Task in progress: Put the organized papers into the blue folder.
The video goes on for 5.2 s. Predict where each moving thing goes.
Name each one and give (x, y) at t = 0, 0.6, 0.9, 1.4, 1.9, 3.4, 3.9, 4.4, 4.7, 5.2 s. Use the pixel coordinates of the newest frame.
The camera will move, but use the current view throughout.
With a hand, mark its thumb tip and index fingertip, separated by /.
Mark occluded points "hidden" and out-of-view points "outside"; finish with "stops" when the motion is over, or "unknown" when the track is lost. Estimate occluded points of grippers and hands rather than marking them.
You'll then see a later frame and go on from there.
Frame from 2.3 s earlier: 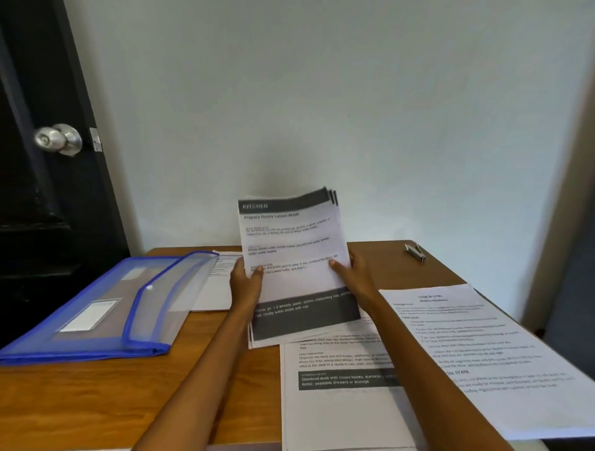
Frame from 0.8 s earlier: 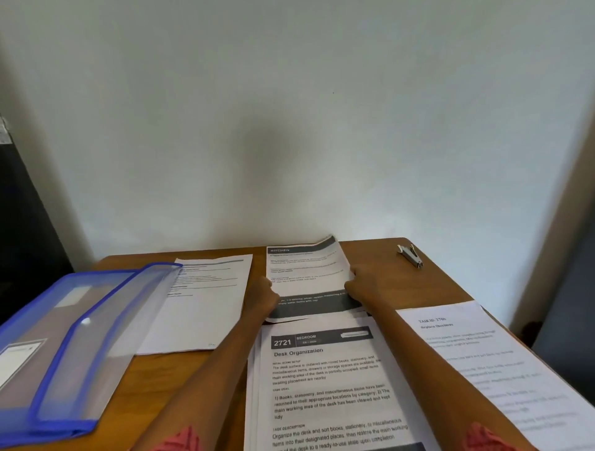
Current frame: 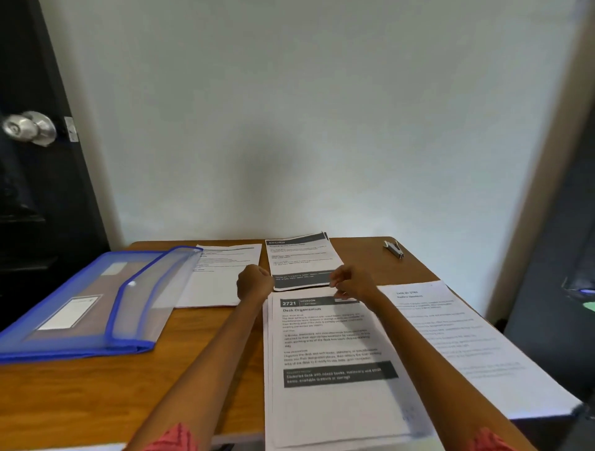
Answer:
stack of printed sheets with black bands: (337, 361) (326, 342) (319, 341) (271, 287) (281, 292) (269, 283) (262, 287) (260, 297) (264, 301) (270, 316)
left hand: (268, 276)/(270, 281) (280, 324)/(267, 314) (278, 328)/(266, 318) (234, 274)/(232, 268) (247, 289)/(249, 282) (234, 287)/(231, 278) (230, 294)/(227, 284) (226, 297)/(214, 281) (232, 297)/(210, 267) (230, 286)/(230, 285)
right hand: (340, 288)/(334, 281) (340, 331)/(329, 322) (337, 322)/(329, 317) (312, 277)/(306, 274) (317, 276)/(317, 274) (326, 269)/(323, 268) (382, 263)/(382, 260) (403, 271)/(404, 267) (375, 264)/(375, 261) (335, 262)/(332, 261)

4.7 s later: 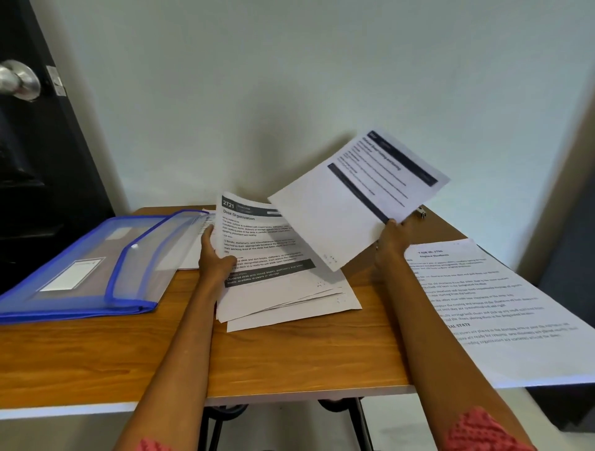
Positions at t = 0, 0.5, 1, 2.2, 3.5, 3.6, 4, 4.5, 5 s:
stack of printed sheets with black bands: (274, 265) (281, 281) (281, 258) (283, 262) (283, 268) (280, 266) (269, 239) (279, 240) (265, 253)
left hand: (238, 256)/(213, 225) (235, 245)/(236, 245) (241, 246)/(235, 240) (233, 256)/(231, 252) (229, 251)/(234, 250) (228, 242)/(223, 234) (224, 233)/(218, 229) (233, 236)/(229, 231) (217, 245)/(197, 231)
right hand: (394, 220)/(394, 217) (349, 218)/(346, 217) (336, 233)/(327, 225) (344, 246)/(337, 242) (372, 217)/(367, 223) (384, 212)/(378, 216) (429, 208)/(425, 207) (338, 215)/(330, 217) (346, 227)/(344, 222)

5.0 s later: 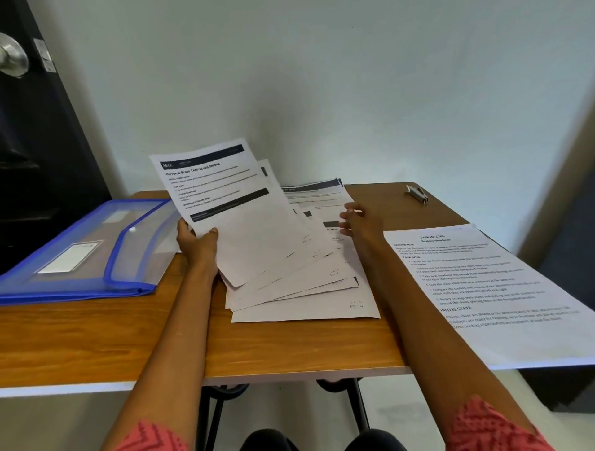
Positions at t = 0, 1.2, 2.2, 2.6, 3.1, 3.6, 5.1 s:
stack of printed sheets with black bands: (265, 237) (274, 250) (260, 213) (271, 219) (260, 234) (265, 247) (265, 216)
left hand: (216, 228)/(196, 214) (217, 239)/(204, 231) (220, 220)/(210, 208) (223, 224)/(212, 211) (213, 233)/(195, 217) (221, 240)/(202, 226) (227, 223)/(214, 209)
right hand: (348, 211)/(345, 206) (326, 245)/(328, 236) (420, 188)/(414, 191) (338, 199)/(330, 207) (348, 212)/(347, 209) (330, 251)/(355, 215) (359, 198)/(356, 197)

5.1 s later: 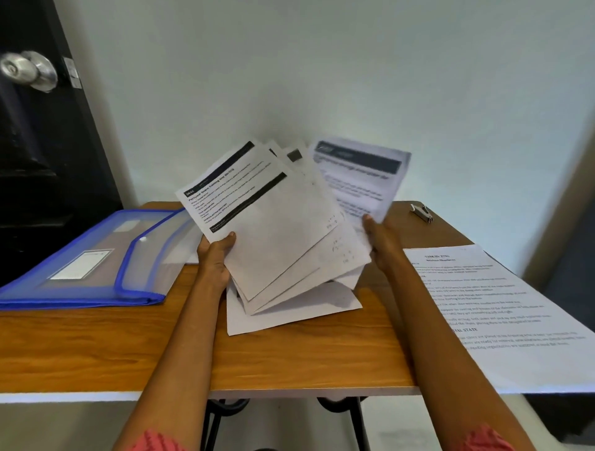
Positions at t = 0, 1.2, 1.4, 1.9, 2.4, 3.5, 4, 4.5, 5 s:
stack of printed sheets with black bands: (274, 231) (276, 246) (254, 238) (254, 241) (281, 249) (308, 215) (320, 208) (319, 218) (284, 213)
left hand: (237, 236)/(224, 221) (240, 243)/(221, 224) (213, 237)/(181, 225) (212, 237)/(181, 230) (235, 252)/(223, 233) (261, 230)/(251, 213) (263, 186)/(252, 168) (270, 219)/(262, 208) (252, 219)/(239, 221)
right hand: (366, 216)/(363, 215) (335, 224)/(329, 222) (337, 240)/(347, 224) (324, 267)/(333, 240) (353, 259)/(346, 252) (347, 202)/(352, 199) (365, 189)/(376, 175) (361, 242)/(369, 229) (362, 241)/(368, 244)

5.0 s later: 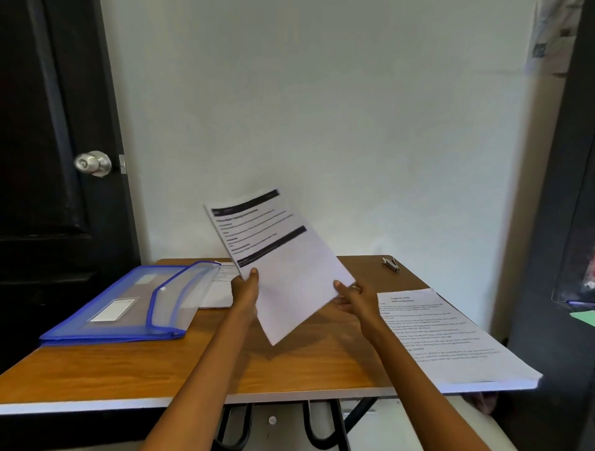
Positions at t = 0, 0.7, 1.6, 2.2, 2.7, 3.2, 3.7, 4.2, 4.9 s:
stack of printed sheets with black bands: (279, 263) (292, 275) (276, 266) (291, 264) (278, 270) (303, 264) (300, 272) (294, 261) (312, 243)
left hand: (255, 268)/(245, 270) (244, 289)/(242, 273) (243, 290)/(243, 289) (255, 275)/(250, 263) (256, 275)/(246, 273) (255, 300)/(254, 300) (265, 289)/(263, 288) (253, 266)/(248, 261) (283, 264)/(281, 264)
right hand: (334, 282)/(339, 284) (334, 282)/(337, 277) (332, 281)/(340, 281) (314, 273)/(318, 263) (300, 288)/(301, 283) (313, 289)/(312, 279) (335, 283)/(335, 279) (342, 275)/(347, 268) (366, 255)/(371, 257)

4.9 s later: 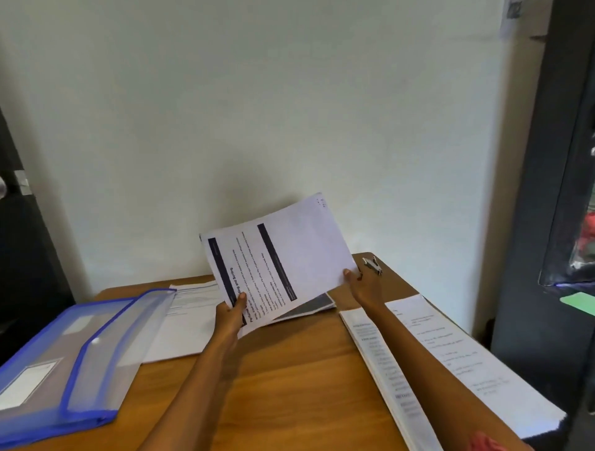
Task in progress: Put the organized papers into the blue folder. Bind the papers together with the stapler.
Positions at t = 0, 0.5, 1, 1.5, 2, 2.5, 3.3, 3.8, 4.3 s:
stack of printed sheets with black bands: (279, 262) (297, 238) (291, 239) (223, 253) (222, 268) (225, 260) (231, 262) (233, 265) (217, 263)
small metal stapler: (372, 265) (372, 265) (360, 269) (274, 299) (258, 329) (260, 330) stops
left hand: (245, 295)/(243, 293) (282, 264)/(277, 264) (280, 266)/(276, 266) (218, 290)/(219, 288) (222, 301)/(223, 300) (226, 296)/(230, 295) (233, 298)/(235, 298) (235, 299)/(236, 296) (219, 297)/(222, 296)
right hand: (345, 269)/(351, 269) (358, 268)/(370, 258) (362, 269)/(367, 262) (269, 307)/(264, 298) (245, 319)/(242, 328) (247, 316)/(239, 325) (245, 320)/(241, 326) (247, 320)/(245, 326) (249, 337)/(262, 329)

